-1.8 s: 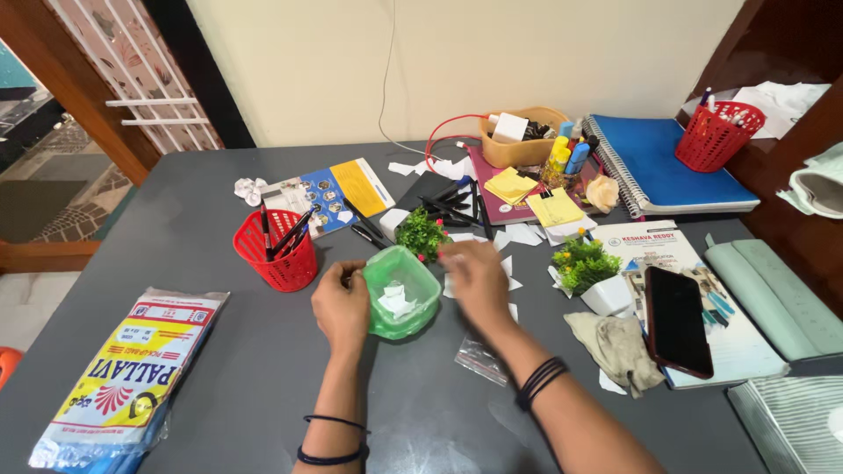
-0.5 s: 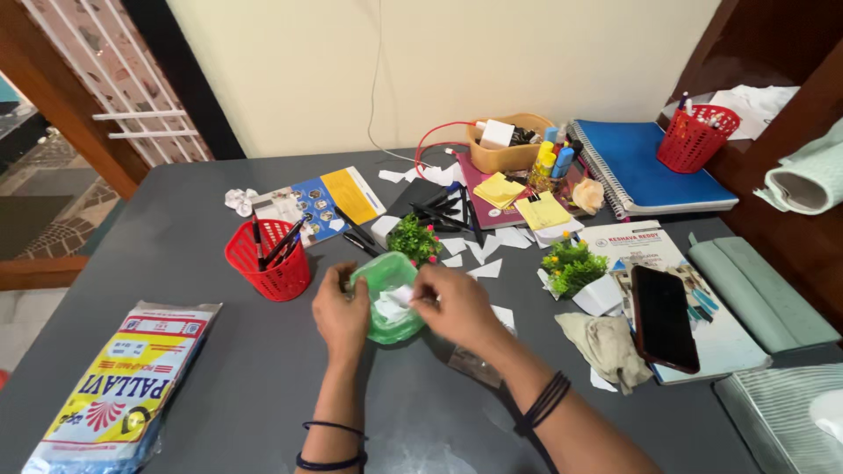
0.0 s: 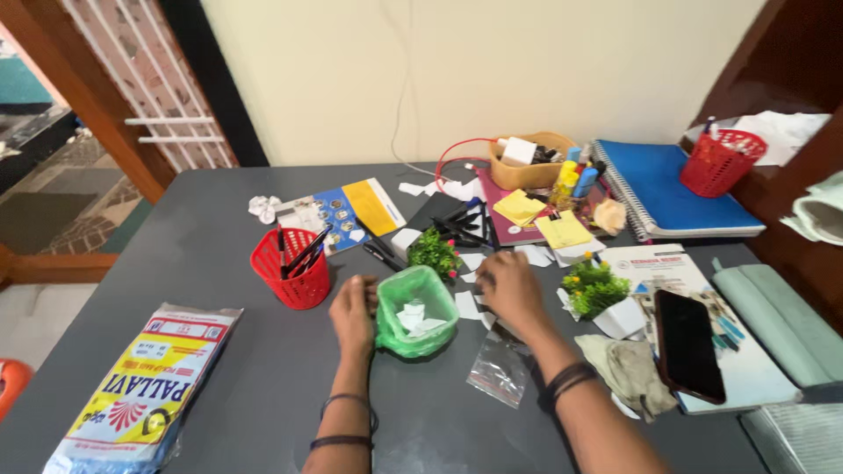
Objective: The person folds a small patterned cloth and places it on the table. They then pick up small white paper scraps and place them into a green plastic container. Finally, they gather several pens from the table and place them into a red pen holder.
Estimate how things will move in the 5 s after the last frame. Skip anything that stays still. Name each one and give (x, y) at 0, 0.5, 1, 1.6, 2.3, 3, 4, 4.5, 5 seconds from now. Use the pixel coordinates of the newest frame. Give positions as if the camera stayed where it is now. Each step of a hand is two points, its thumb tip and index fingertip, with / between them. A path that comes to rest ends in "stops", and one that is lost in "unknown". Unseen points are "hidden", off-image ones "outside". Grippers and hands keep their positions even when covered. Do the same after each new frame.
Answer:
large white paper scrap: (470, 190) (470, 190) (470, 190) (470, 190) (465, 193) (454, 192) (413, 311) stops
left hand: (354, 280)/(373, 282) (360, 251)/(373, 257) (369, 240)/(379, 249) (371, 242)/(382, 249) (373, 239)/(381, 247) (373, 240)/(381, 246) (377, 239)/(383, 247) stops
right hand: (480, 284)/(483, 275) (461, 223)/(472, 201) (453, 209)/(473, 203) (437, 307)/(425, 303) (463, 197)/(474, 186) (465, 191)/(467, 188) (474, 235)/(487, 230) (471, 226)/(471, 214) (466, 241)/(458, 232)

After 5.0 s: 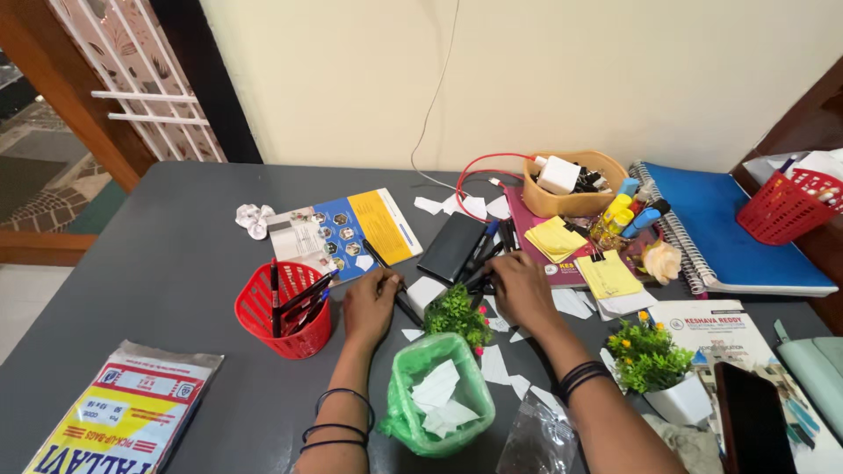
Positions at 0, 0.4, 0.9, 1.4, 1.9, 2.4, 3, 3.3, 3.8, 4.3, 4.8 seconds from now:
white paper scrap: (474, 207) (474, 207) (474, 207) (471, 208) (431, 348) (442, 372) (446, 367) (446, 367) hidden hidden hidden
black pen: (379, 261) (379, 261) (379, 261) (379, 261) (379, 261) (379, 261) (379, 261) (379, 261) (396, 254) stops
left hand: (395, 278)/(397, 279) (392, 280)/(397, 279) (391, 281)/(395, 278) (392, 280)/(398, 278) (391, 279)/(396, 276) (373, 278)/(374, 269) (378, 286)/(372, 269) (373, 290)/(378, 274) (403, 277)/(400, 269) (406, 278)/(403, 272) (391, 272)/(395, 273)
right hand: (498, 279)/(489, 268) (530, 269)/(524, 268) (483, 209)/(479, 187) (484, 206)/(487, 202) (442, 329)/(441, 325) (434, 405)/(458, 364) (438, 295)/(462, 290) (454, 277)/(459, 277) (454, 271)/(450, 260) (446, 305)/(445, 298) (469, 276)/(481, 267)

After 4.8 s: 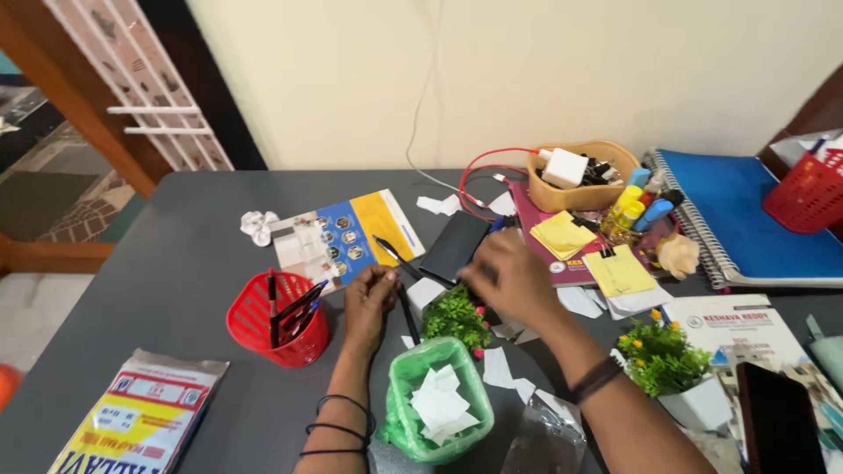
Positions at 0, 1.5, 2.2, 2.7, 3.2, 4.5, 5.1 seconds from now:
white paper scrap: (502, 204) (461, 304) hidden hidden hidden hidden hidden
white paper scrap: (497, 367) (497, 367) (497, 367) (497, 367) (497, 367) (466, 390) hidden
left hand: (392, 275)/(396, 275) (400, 273)/(403, 273) (402, 274)/(404, 275) (401, 275)/(405, 275) (402, 275)/(404, 275) (398, 278)/(401, 277) (381, 305)/(385, 303)
right hand: (466, 278)/(479, 269) (475, 303)/(471, 289) (563, 287)/(565, 285) (505, 360)/(496, 340) (519, 325)/(522, 312) (463, 397)/(475, 369) (579, 324)/(581, 310)

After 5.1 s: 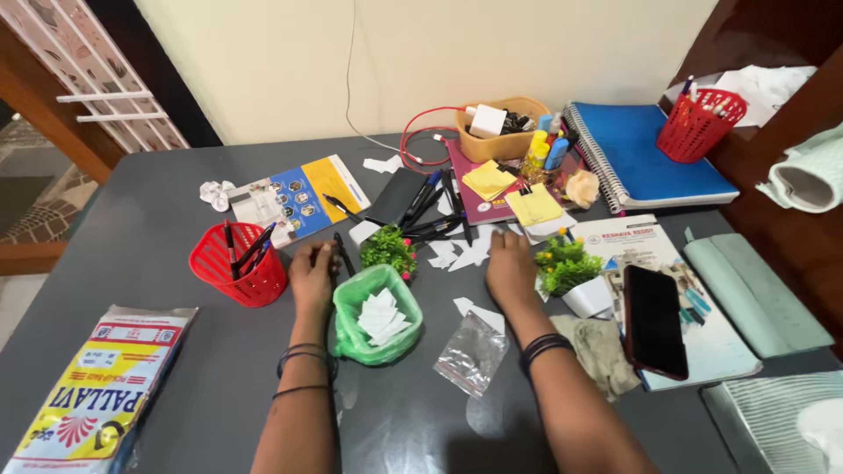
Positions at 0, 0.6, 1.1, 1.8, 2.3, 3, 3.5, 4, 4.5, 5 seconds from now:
white paper scrap: (511, 230) (503, 220) (372, 303) hidden hidden hidden hidden hidden hidden hidden
white paper scrap: (469, 257) (469, 257) (469, 257) (469, 257) (469, 257) (469, 257) (469, 257) (469, 257) (430, 235) (350, 275)
right hand: (496, 250)/(497, 238) (503, 232)/(511, 223) (381, 305)/(369, 305) (475, 249)/(476, 238) (392, 277)/(389, 267) (460, 245)/(459, 240) (367, 328)/(379, 316) (450, 258)/(439, 247) (448, 258)/(447, 251) (380, 311)/(374, 300)

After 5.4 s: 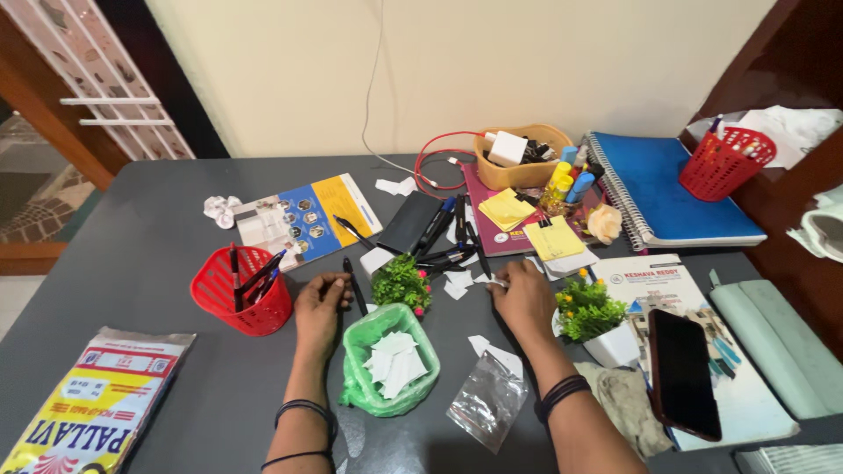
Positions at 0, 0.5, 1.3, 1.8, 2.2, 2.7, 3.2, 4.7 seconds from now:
small white paper scrap: (454, 290) (471, 295) hidden hidden hidden hidden hidden hidden
white paper scrap: (557, 323) (557, 323) (557, 323) (494, 318) (432, 315) hidden hidden hidden
small white paper scrap: hidden hidden hidden hidden hidden hidden (522, 320) (406, 327)
white paper scrap: (478, 344) (478, 344) (478, 344) (478, 344) (478, 344) (478, 344) (478, 344) (469, 328)
right hand: (490, 284)/(502, 278) (485, 296)/(493, 295) (474, 303)/(482, 296) (550, 300)/(550, 305) (443, 318)/(445, 310) (487, 303)/(487, 299) (533, 327)/(526, 308) (476, 330)/(480, 320)

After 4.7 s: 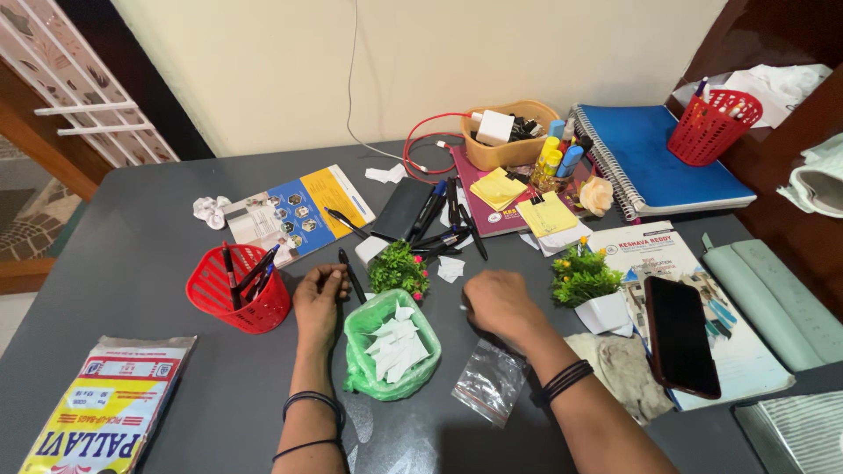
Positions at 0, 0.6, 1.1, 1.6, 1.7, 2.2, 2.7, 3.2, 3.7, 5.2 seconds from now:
white paper scrap: (466, 308) (401, 316) hidden hidden hidden hidden hidden hidden hidden hidden
long white paper scrap: (507, 337) (507, 337) (506, 337) (499, 327) (497, 307) hidden hidden hidden hidden hidden
white paper scrap: (450, 269) (450, 269) (450, 269) (450, 269) (450, 269) (449, 270) (447, 271) (417, 280) hidden hidden
right hand: (473, 309)/(476, 300) (399, 339)/(394, 333) (524, 341)/(498, 326) (512, 327)/(506, 319) (503, 308)/(503, 302) (424, 288)/(423, 283) (462, 273)/(460, 264) (444, 283)/(429, 272) (478, 259)/(475, 251) (482, 252)/(481, 244)

